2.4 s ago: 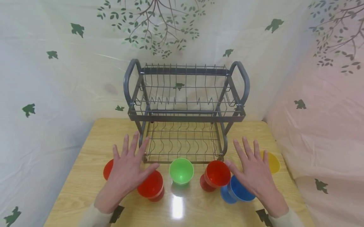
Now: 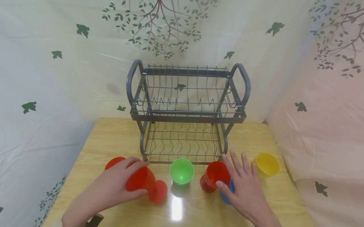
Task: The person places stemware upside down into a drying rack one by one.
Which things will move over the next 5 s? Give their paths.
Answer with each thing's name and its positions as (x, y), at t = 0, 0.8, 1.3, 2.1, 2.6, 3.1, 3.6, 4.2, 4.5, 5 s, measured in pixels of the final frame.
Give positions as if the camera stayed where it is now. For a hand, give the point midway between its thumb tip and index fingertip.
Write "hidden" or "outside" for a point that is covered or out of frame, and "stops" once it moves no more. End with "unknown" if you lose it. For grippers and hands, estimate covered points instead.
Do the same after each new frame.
red plastic wine glass: (143, 182) (152, 182) (162, 175) (170, 164) (179, 165) (187, 166) (189, 165) (207, 160) (210, 160) (218, 159)
left hand: (150, 179) (146, 169) (151, 161) (154, 154) (163, 155) (170, 157) (172, 157) (158, 144) (150, 127) (148, 116)
right hand: (220, 168) (220, 169) (221, 166) (219, 160) (203, 161) (198, 161) (197, 163) (215, 160) (219, 159) (226, 160)

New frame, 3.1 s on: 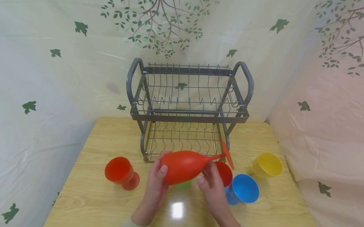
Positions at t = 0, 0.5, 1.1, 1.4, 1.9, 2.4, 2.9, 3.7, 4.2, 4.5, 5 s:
red plastic wine glass: (188, 166) (191, 166) (209, 161) (212, 160) (220, 160) (244, 143) (262, 107) (241, 63) (231, 70) (227, 74) (224, 77)
left hand: (171, 157) (173, 158) (159, 144) (150, 127) (148, 116) (148, 117) stops
right hand: (199, 162) (199, 163) (217, 160) (221, 160) (228, 160) (248, 145) (265, 107) (245, 59) (234, 66) (229, 70) (225, 75)

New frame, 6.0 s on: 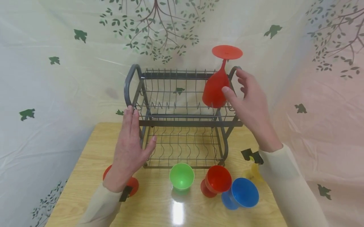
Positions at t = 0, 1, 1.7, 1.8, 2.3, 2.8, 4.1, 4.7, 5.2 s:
red plastic wine glass: (107, 172) (107, 172) (107, 172) (107, 172) (107, 172) (120, 179) (116, 171) (141, 173) (169, 173)
left hand: (146, 123) (141, 140) (136, 170) (133, 170) (128, 171) (127, 176) (101, 160) (126, 165) (151, 165)
right hand: (231, 79) (261, 130) (229, 161) (226, 165) (209, 178) (202, 183) (200, 177) (196, 180) (196, 178)

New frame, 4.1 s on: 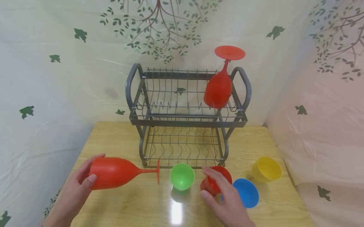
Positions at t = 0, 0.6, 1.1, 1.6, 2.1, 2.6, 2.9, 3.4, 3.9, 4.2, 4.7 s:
red plastic wine glass: (118, 173) (155, 175) (187, 176) (206, 174) (197, 171) (196, 170) (202, 169) (208, 169) (209, 168) (210, 166) (212, 140)
left hand: (102, 161) (127, 166) (152, 166) (167, 167) (171, 166) (172, 166) (164, 161) (150, 142) (150, 125) (148, 124) (147, 119)
right hand: (201, 179) (197, 181) (197, 179) (199, 173) (198, 170) (199, 169) (208, 166) (213, 165) (216, 163) (219, 161) (224, 140)

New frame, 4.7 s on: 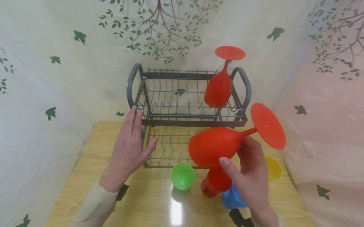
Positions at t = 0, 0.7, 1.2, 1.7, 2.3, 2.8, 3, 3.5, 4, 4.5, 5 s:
red plastic wine glass: (220, 145) (225, 115) (224, 91) (208, 80) (195, 87) (192, 88) stops
left hand: (150, 124) (148, 129) (153, 132) (155, 133) (156, 135) (155, 133) stops
right hand: (229, 143) (234, 112) (230, 87) (212, 75) (199, 83) (195, 85) (194, 85) (194, 85) (198, 82) (222, 91) (246, 117)

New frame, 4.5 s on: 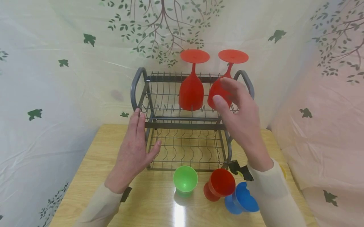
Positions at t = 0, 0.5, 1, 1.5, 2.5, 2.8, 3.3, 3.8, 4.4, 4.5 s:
green plastic wine glass: (185, 180) (185, 180) (185, 180) (185, 180) (185, 180) (188, 181) (184, 181) (177, 181) (165, 177) (164, 176)
left hand: (152, 127) (152, 127) (152, 128) (162, 150) (195, 180) (195, 180) (190, 181) (182, 178) (165, 170) (163, 168)
right hand: (218, 89) (241, 115) (247, 143) (247, 161) (239, 169) (239, 170) (238, 171) (236, 171) stops

